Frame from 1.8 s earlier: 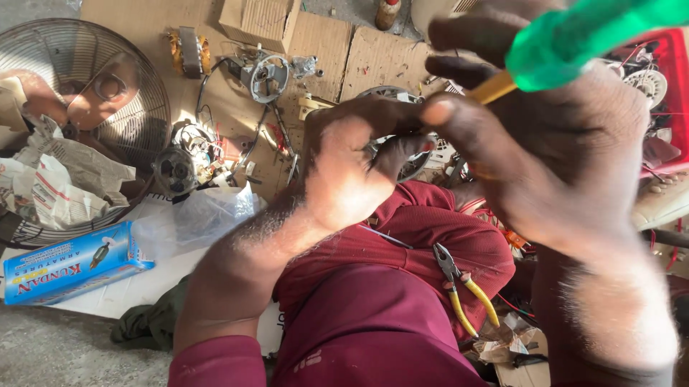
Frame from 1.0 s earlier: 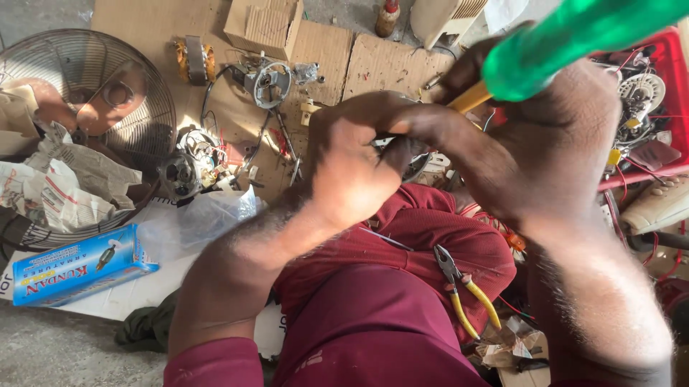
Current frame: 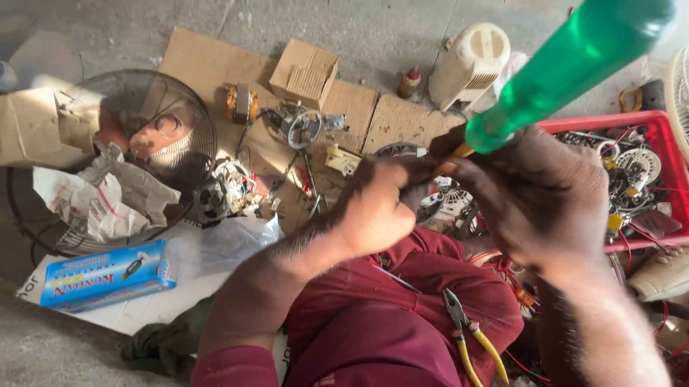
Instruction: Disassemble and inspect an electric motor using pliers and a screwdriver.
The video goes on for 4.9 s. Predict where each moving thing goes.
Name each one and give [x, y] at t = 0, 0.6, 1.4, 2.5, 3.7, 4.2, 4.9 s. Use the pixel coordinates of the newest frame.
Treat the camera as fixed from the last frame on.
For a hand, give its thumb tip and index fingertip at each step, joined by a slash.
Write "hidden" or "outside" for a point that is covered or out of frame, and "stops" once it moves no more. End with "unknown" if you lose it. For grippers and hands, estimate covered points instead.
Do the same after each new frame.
green-handled screwdriver: [463, 151] [467, 153] [464, 155] [470, 152] [489, 150] [485, 159] [485, 154]
left hand: [432, 184]/[443, 162] [435, 182]/[437, 158] [438, 183]/[441, 156] [428, 192]/[432, 168] [441, 192]/[441, 178] [449, 196]/[446, 169] [445, 198]/[448, 164]
right hand: [452, 166]/[458, 141] [439, 167]/[461, 134] [445, 174]/[470, 136] [450, 173]/[459, 145] [455, 164]/[471, 142] [448, 166]/[474, 142] [452, 165]/[469, 147]

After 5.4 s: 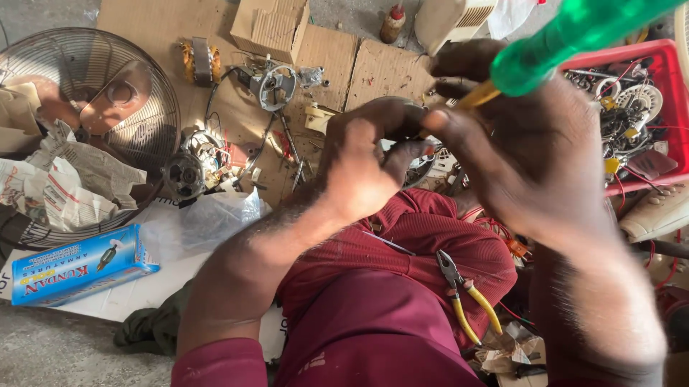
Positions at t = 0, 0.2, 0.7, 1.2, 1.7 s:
green-handled screwdriver: [478, 96] [467, 93] [455, 103] [470, 111] [558, 101]
metal-framed electric motor: [408, 142] [408, 142] [406, 143] [405, 144] [403, 124]
left hand: [422, 148]/[421, 117] [423, 148]/[427, 111] [416, 149]/[415, 116] [372, 145]/[415, 89] [419, 170]/[376, 118]
right hand: [430, 122]/[452, 78] [428, 114]/[449, 90] [425, 127]/[459, 93] [447, 114]/[456, 91] [656, 91]/[600, 81]

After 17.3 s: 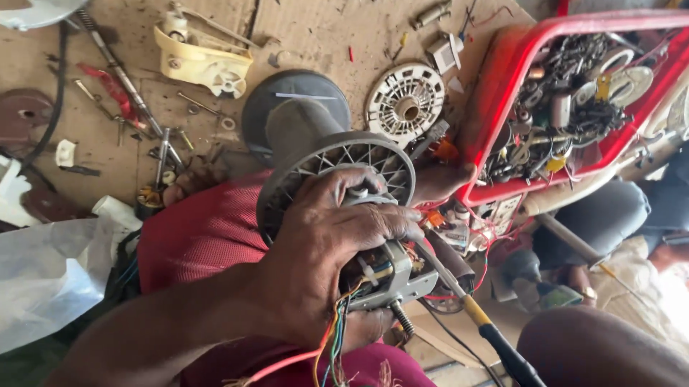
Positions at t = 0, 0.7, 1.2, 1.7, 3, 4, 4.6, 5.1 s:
green-handled screwdriver: hidden hidden hidden [600, 302] [436, 279] stops
metal-framed electric motor: [382, 263] [397, 264] [389, 267] [406, 286] [368, 285] [418, 369] [385, 271] [394, 277]
yellow-handled pliers: hidden [397, 312] [397, 312] [397, 312] [397, 312] [384, 310] [379, 311] [373, 300]
left hand: [383, 321]/[412, 233] [399, 312]/[413, 234] [397, 299]/[408, 229] [400, 327]/[393, 241] [373, 320]/[355, 258] outside/[418, 324] [393, 298]/[382, 235] [402, 302]/[386, 240]

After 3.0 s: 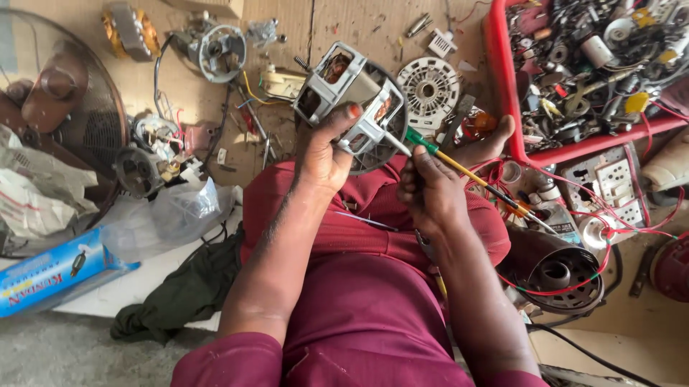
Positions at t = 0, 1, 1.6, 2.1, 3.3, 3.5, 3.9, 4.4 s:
metal-framed electric motor: [347, 99] [369, 118] [357, 90] [362, 90] [359, 89] [357, 96] stops
yellow-handled pliers: [435, 269] [463, 260] [434, 231] [429, 227] [434, 239] [433, 238] [436, 240] [430, 232]
left hand: [349, 115]/[340, 90] [351, 130]/[364, 91] [357, 94]/[355, 73] [363, 95]/[355, 72] [360, 87]/[356, 67] [355, 99]/[358, 76] [343, 104]/[357, 81] [343, 106]/[353, 84]
right hand: [423, 150]/[412, 163] [471, 291]/[461, 290] [430, 272]/[431, 233] [425, 269]/[440, 219] [444, 288]/[434, 267] [442, 290]/[429, 272] [445, 292]/[435, 275] [437, 283]/[431, 245]

